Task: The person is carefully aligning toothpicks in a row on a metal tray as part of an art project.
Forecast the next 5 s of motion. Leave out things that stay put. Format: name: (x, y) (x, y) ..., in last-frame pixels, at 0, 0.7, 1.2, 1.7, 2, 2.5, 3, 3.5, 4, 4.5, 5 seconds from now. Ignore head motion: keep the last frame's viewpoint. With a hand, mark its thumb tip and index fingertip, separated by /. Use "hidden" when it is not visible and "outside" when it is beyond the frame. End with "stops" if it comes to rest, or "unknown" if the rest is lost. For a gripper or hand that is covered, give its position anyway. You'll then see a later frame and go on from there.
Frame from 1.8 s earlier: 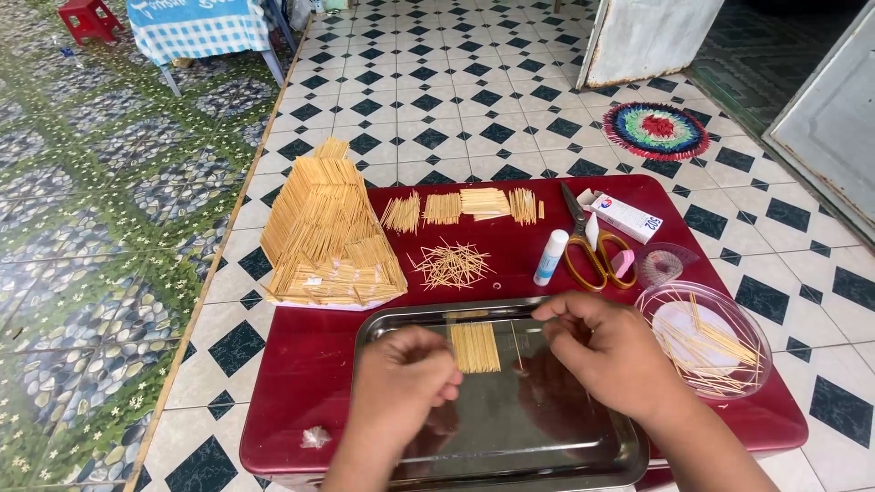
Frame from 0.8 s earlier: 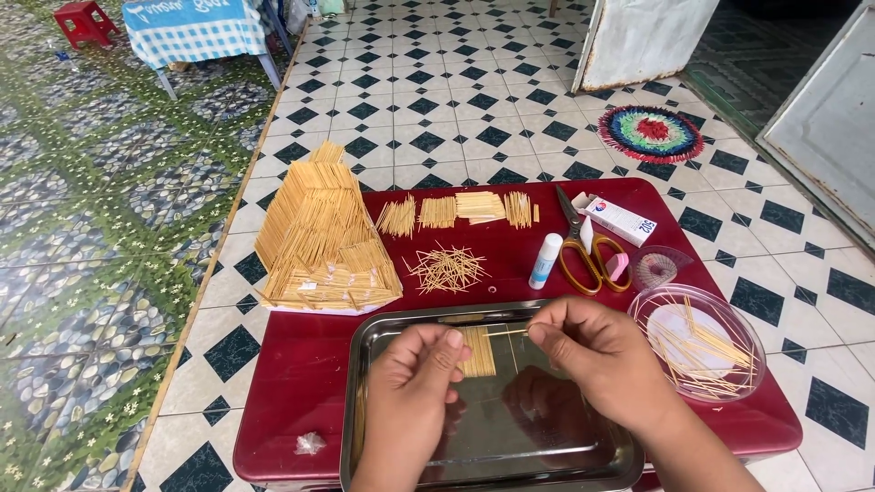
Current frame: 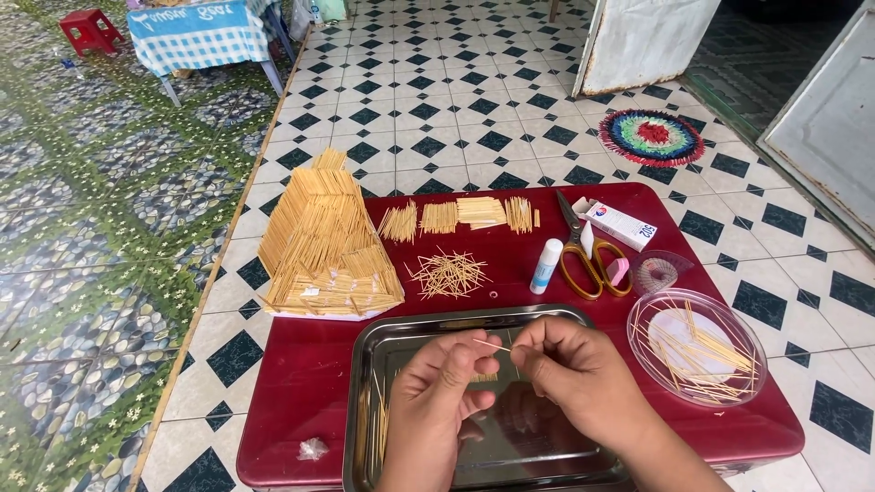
wooden toothpick: (494, 346) (474, 368) (472, 355) (486, 368) (490, 367) (497, 364) (478, 357) (500, 361) (483, 375) (476, 364) (498, 355)
left hand: (466, 346)/(488, 344) (487, 369)/(492, 370) (491, 369)/(490, 377) (494, 375)/(498, 380) (493, 391)/(493, 394) (496, 381)/(500, 388) (491, 371)/(492, 381) (503, 382)/(509, 381) (497, 375)/(504, 373) (492, 370)/(496, 377) (505, 380)/(507, 381)
right hand: (515, 354)/(518, 364) (518, 374)/(494, 341) (522, 382)/(512, 377) (522, 386)/(498, 375) (513, 390)/(475, 362) (528, 375)/(500, 341) (524, 373)/(504, 338) (518, 374)/(498, 334) (520, 369)/(507, 358) (524, 369)/(514, 357) (518, 376)/(508, 335)

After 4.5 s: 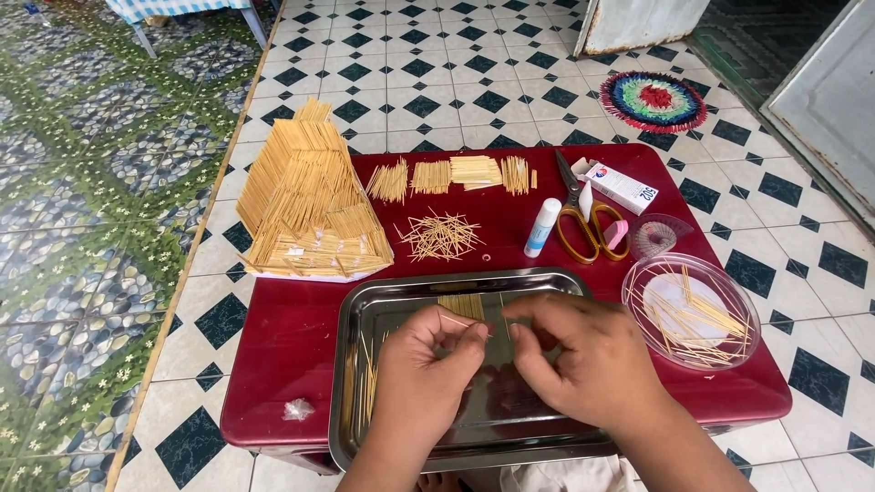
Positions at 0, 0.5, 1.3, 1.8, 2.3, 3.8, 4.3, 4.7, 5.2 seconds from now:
wooden toothpick: (466, 324) (490, 314) (484, 328) (490, 306) (493, 305) (498, 300) (500, 303) (496, 308) (490, 321)
left hand: (483, 330)/(487, 336) (496, 340)/(499, 341) (491, 331)/(493, 336) (369, 315)/(344, 253) unknown
right hand: (516, 328)/(506, 316) (510, 335)/(500, 293) (503, 332)/(497, 323) (507, 316)/(506, 310) (507, 317)/(506, 310) (513, 313)/(513, 308) (520, 316)/(520, 313) (514, 321)/(512, 316) (506, 331)/(504, 327)

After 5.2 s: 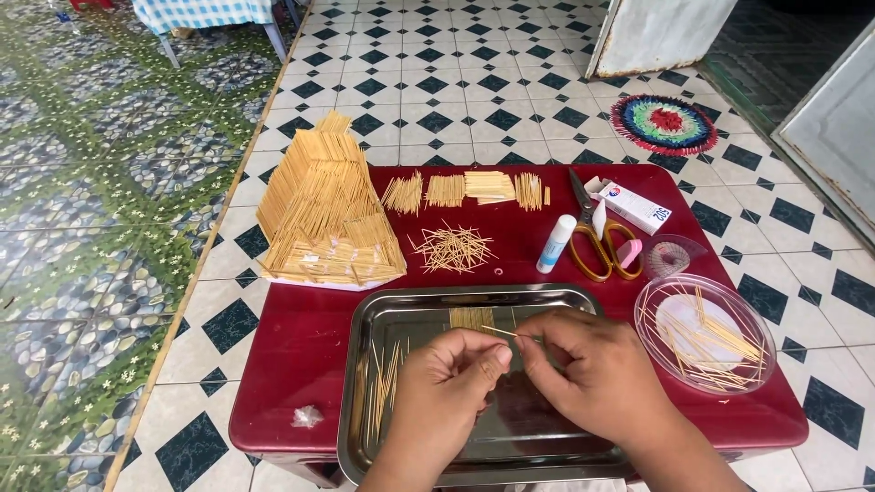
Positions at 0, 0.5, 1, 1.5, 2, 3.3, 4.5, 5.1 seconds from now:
wooden toothpick: (503, 332) (503, 343) (501, 342) (508, 307) (490, 308) (496, 336) stops
left hand: (505, 352)/(508, 349) (506, 353)/(504, 343) (497, 344)/(498, 349) (483, 324)/(484, 308) (472, 312)/(478, 307) (485, 351)/(497, 321) (481, 364)/(493, 321) (478, 364)/(494, 320)
right hand: (519, 343)/(517, 339) (510, 352)/(506, 348) (510, 351)/(507, 350) (542, 315)/(533, 310) (519, 322)/(514, 307) (508, 351)/(505, 336) stops

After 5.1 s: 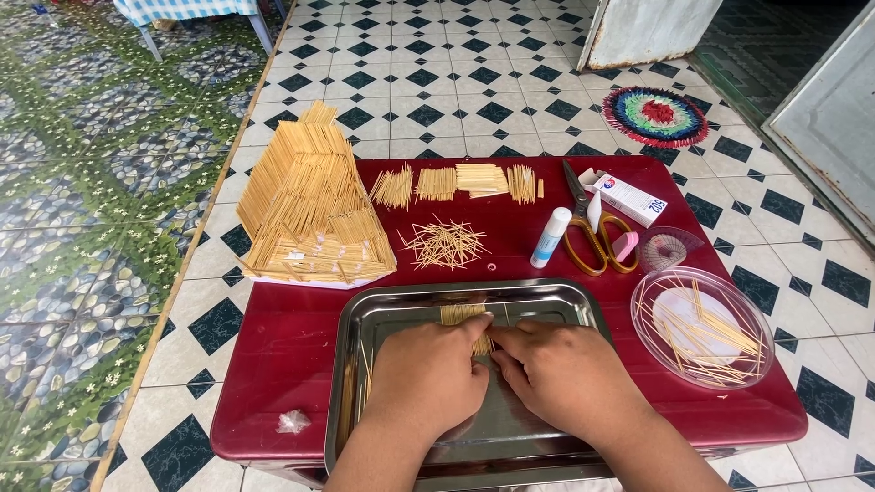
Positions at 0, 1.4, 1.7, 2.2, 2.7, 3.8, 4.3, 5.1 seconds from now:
left hand: (471, 363)/(487, 317) (462, 365)/(485, 331) (461, 365)/(482, 333) (475, 375)/(481, 372) (464, 377)/(491, 360) (465, 376)/(493, 354) (469, 376)/(489, 358) (464, 381)/(484, 377)
right hand: (501, 355)/(497, 339) (523, 345)/(494, 313) (516, 343)/(486, 307) (513, 343)/(485, 303) (513, 337)/(489, 301) (507, 340)/(491, 304) (510, 344)/(487, 308) (508, 350)/(495, 317)

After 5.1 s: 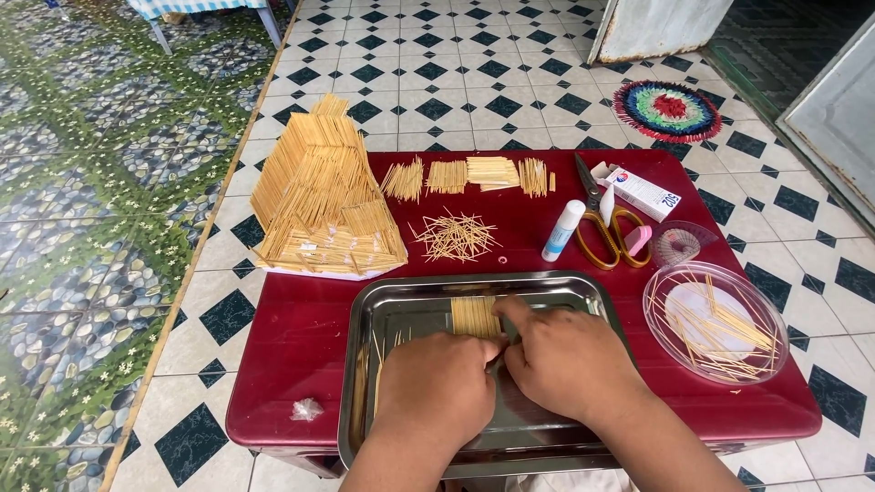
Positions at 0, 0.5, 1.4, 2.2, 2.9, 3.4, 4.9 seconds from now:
left hand: (475, 374)/(495, 371) (477, 375)/(497, 367) (481, 381)/(487, 388) (478, 379)/(497, 376) (480, 370)/(502, 354) (375, 387)/(366, 380) (484, 363)/(487, 356)
right hand: (519, 344)/(506, 311) (523, 352)/(507, 319) (521, 354)/(508, 321) (522, 353)/(506, 321) (529, 362)/(508, 337) (529, 356)/(515, 342) (518, 343)/(504, 333)

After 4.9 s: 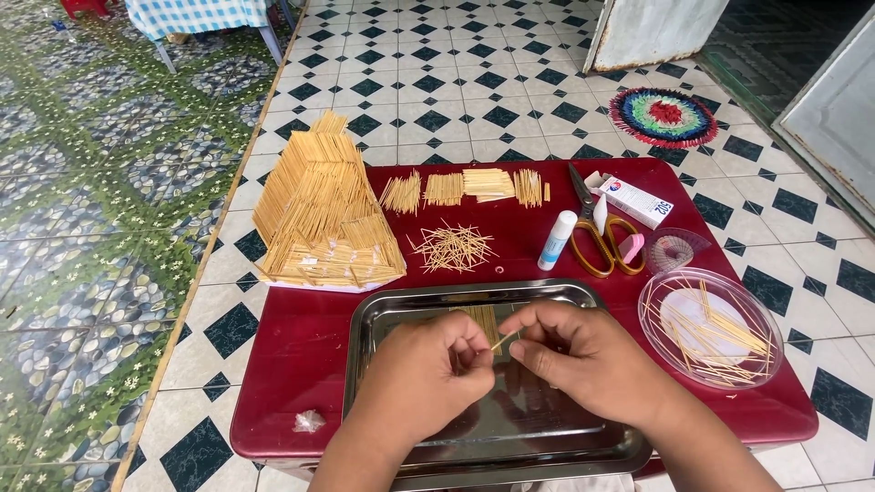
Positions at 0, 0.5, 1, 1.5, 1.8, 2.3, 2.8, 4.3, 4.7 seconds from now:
wooden toothpick: (503, 340) (509, 338) (499, 323) (490, 315) (488, 313) (485, 334) (499, 329) (532, 337) (523, 334)
left hand: (480, 370)/(484, 363) (497, 351)/(500, 353) (517, 336)/(514, 342) (500, 335)/(498, 342) (496, 344)/(499, 346) (491, 341)/(493, 344) (495, 351)/(496, 345) (500, 344)/(509, 348) (513, 349)/(514, 355)
right hand: (514, 350)/(500, 341) (520, 335)/(521, 342) (525, 338)/(524, 341) (532, 364)/(512, 355) (538, 356)/(492, 314) (532, 357)/(502, 322) (537, 351)/(501, 308) (546, 311)/(552, 335) (537, 316)/(538, 335)

